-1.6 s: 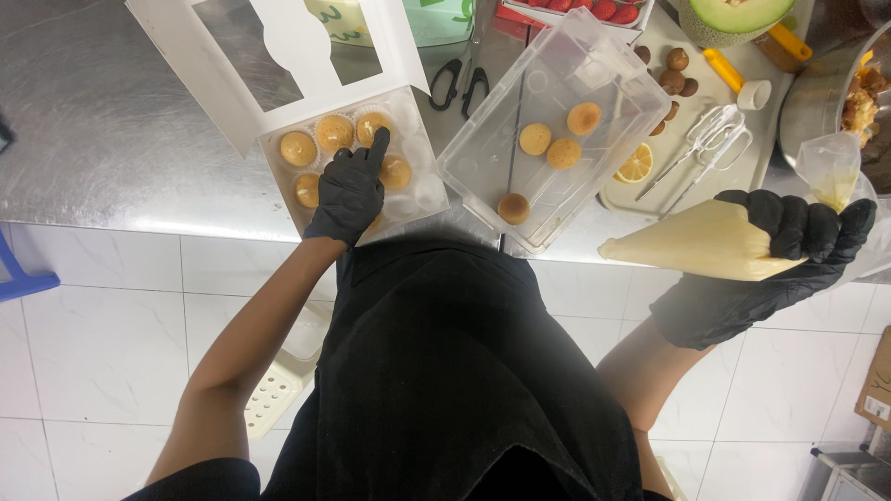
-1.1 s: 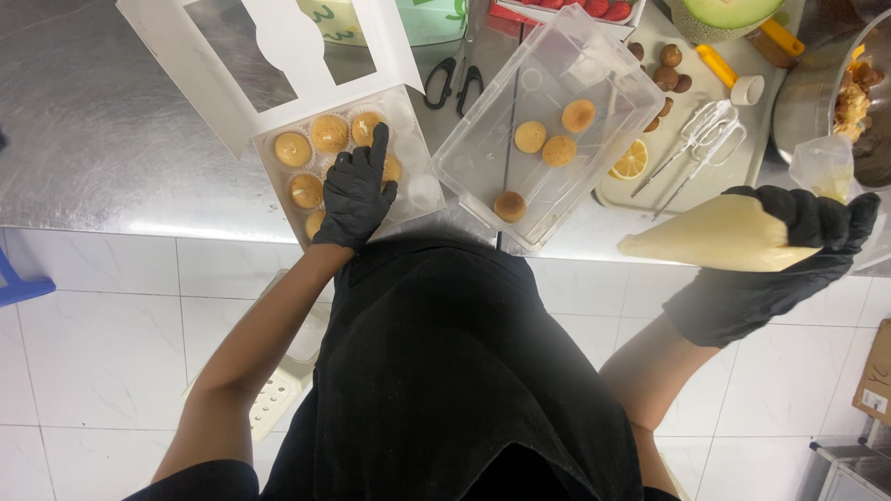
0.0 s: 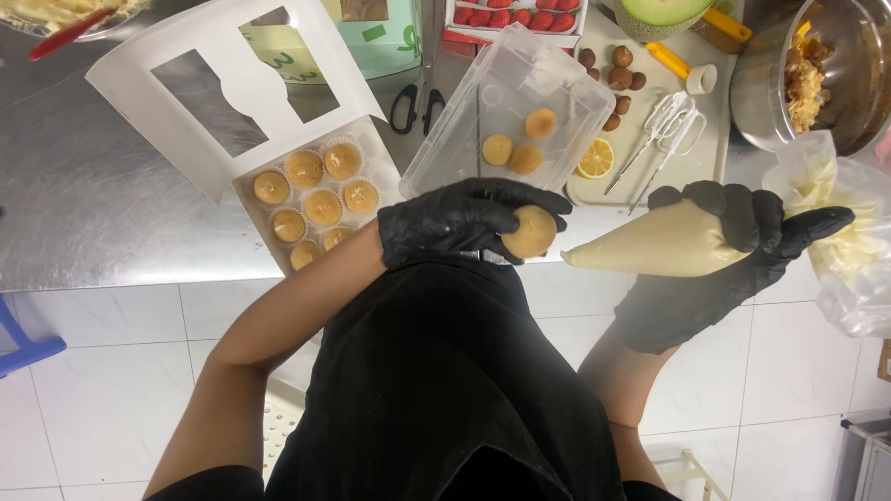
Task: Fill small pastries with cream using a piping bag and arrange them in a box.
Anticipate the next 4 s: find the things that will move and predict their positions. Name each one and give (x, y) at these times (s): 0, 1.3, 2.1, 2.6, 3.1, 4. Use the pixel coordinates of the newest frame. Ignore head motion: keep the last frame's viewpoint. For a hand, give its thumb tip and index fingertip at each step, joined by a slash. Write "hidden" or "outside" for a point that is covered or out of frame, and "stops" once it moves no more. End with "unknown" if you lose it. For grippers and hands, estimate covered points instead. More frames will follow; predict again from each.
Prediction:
piping bag of cream: (689, 239) (665, 260) (646, 262) (648, 259) (701, 243) (692, 227)
small round pastry: (529, 231) (520, 260) (518, 241) (514, 241) (507, 237) (376, 224)
left hand: (515, 223)/(558, 209) (509, 273)/(544, 223) (507, 256)/(533, 199) (509, 257)/(536, 192) (510, 277)/(532, 201) (390, 239)/(376, 207)
right hand: (772, 239)/(823, 209) (824, 266)/(747, 268) (817, 293)/(723, 287) (817, 286)/(738, 279) (857, 167)/(845, 168) (806, 190)/(762, 242)

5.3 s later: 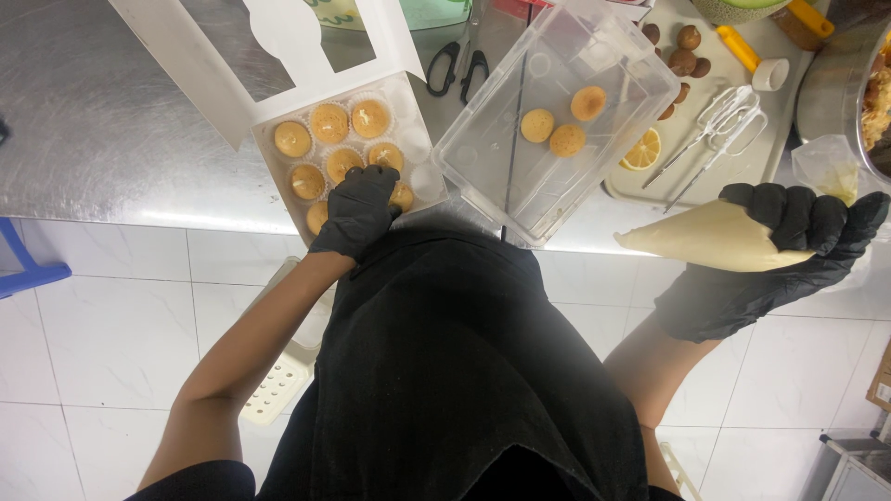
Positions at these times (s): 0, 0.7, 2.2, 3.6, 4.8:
piping bag of cream: (735, 237) (819, 210) (707, 264) (719, 282) (733, 279)
small round pastry: (537, 125) (537, 125) (562, 237) (555, 221) (556, 217)
left hand: (400, 211)/(394, 177) (404, 199)/(394, 174) (565, 276)/(598, 204) (556, 247)/(586, 186) (556, 245)/(591, 182)
right hand: (870, 223)/(803, 258) (790, 227)/(862, 228) (884, 270)/(777, 296) (773, 273)/(663, 227) (798, 278)/(686, 252)

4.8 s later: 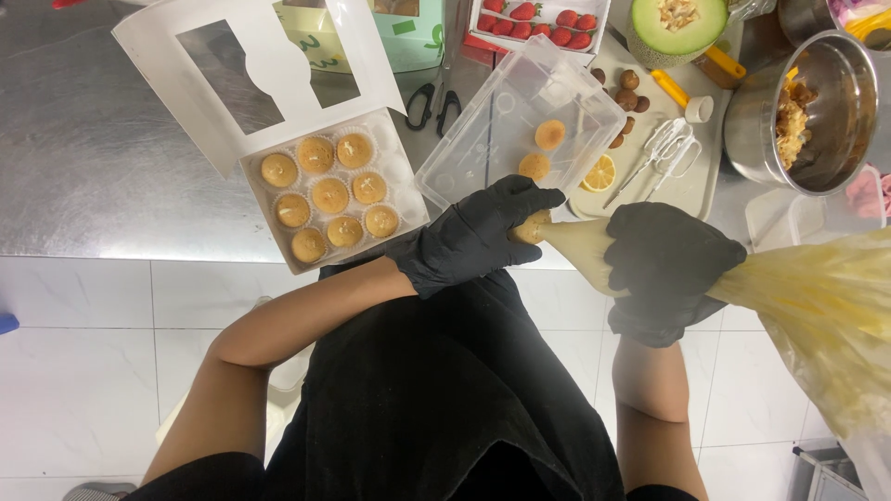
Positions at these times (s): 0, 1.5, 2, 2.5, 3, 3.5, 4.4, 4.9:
piping bag of cream: (689, 273) (637, 222) (568, 133) outside outside (654, 17) (697, 158) (703, 165)
small round pastry: (532, 225) (526, 225) (428, 165) (283, 216) (293, 231) (408, 125) stops
left hand: (533, 253)/(560, 194) (523, 262)/(536, 187) (417, 183)/(428, 147) (271, 227)/(278, 202) (290, 241)/(279, 209) (422, 144)/(399, 108) (416, 150)/(405, 116) (409, 142)/(409, 119)
right hand: (741, 268)/(647, 253) (726, 191)/(673, 228) (642, 48)/(611, 121) outside outside outside (792, 134)/(742, 171) (798, 143)/(745, 182)

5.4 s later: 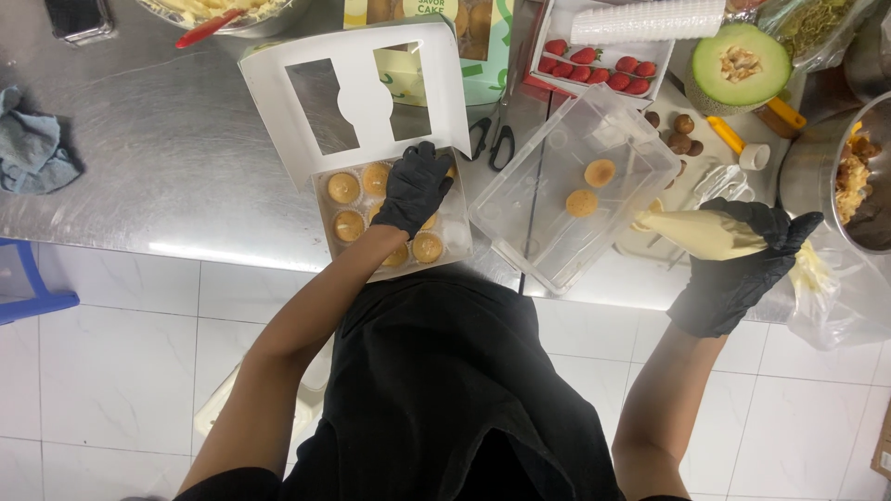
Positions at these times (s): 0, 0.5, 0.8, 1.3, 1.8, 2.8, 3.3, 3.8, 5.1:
piping bag of cream: (721, 234) (857, 259) (755, 287) (742, 283) (726, 309) (690, 309) (685, 299) (683, 291) (682, 271)
small round pastry: (448, 170) (434, 172) (422, 173) stops
small round pastry: (581, 203) (581, 203) (563, 203) (609, 218) (575, 260) (542, 272) (545, 269) (543, 264) (558, 264)
left hand: (447, 185)/(447, 161) (471, 183)/(474, 156) (558, 224)/(558, 190) (600, 248)/(623, 195) (584, 283)/(599, 230) (559, 299)/(572, 250) (558, 299)/(577, 247) (555, 292)/(572, 243) (559, 298)/(589, 243)
right hand: (799, 228)/(762, 225) (878, 282)/(874, 251) (820, 292)/(833, 259) (827, 278)/(808, 287) (885, 346)/(782, 351) (734, 323)/(665, 289) (741, 310)/(651, 289) (734, 289)/(650, 267) (831, 246)/(738, 305)

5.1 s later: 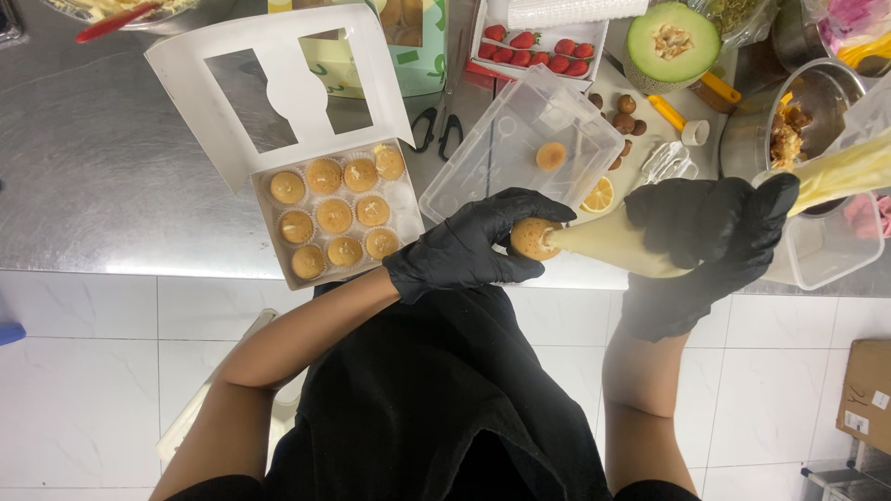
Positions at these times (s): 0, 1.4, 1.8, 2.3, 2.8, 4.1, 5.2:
piping bag of cream: (654, 234) (667, 258) (677, 256) (679, 252) (757, 224) (682, 273) (686, 293)
small round pastry: (535, 238) (410, 196) (409, 200) (412, 185) hidden (403, 191) (403, 191)
small round pastry: (550, 156) (550, 156) (550, 156) (550, 156) (550, 156) (536, 159) (538, 257)
left hand: (538, 272)/(563, 215) (413, 215)/(409, 182) (410, 219)/(409, 190) (417, 199)/(411, 182) (410, 184)/(405, 179) (524, 175)/(536, 150) (532, 268)/(568, 224)
right hand: (791, 196)/(709, 262) (757, 227)/(718, 278) (771, 226)/(732, 277) (777, 221)/(736, 274) (815, 234)/(803, 214) (749, 251)/(704, 264) (854, 319)/(729, 336)

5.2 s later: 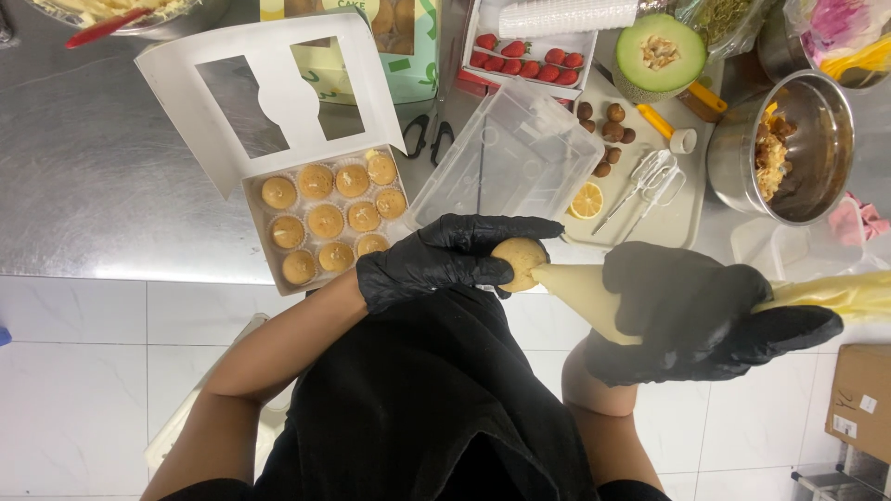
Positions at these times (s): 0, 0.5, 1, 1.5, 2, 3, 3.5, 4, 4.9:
piping bag of cream: (661, 299) (658, 290) (660, 282) (659, 271) (643, 254) (498, 138) stops
small round pastry: (518, 263) (514, 265) (515, 259) (515, 255) (512, 252) (411, 214) stops
left hand: (512, 275)/(550, 231) (509, 285)/(548, 231) (504, 284)/(542, 222) (505, 274)/(540, 221) (499, 272)/(536, 219) (421, 231)/(408, 196) (427, 234)/(415, 205) (416, 233)/(411, 209) (403, 221)/(408, 211)
right hand: (823, 326)/(704, 342) (676, 270)/(717, 275) (682, 266)/(722, 273) (734, 269)/(669, 281) (801, 226)/(709, 274) (538, 184)/(516, 167) (547, 204)/(524, 187) (554, 206)/(527, 190) (553, 201)/(527, 184)

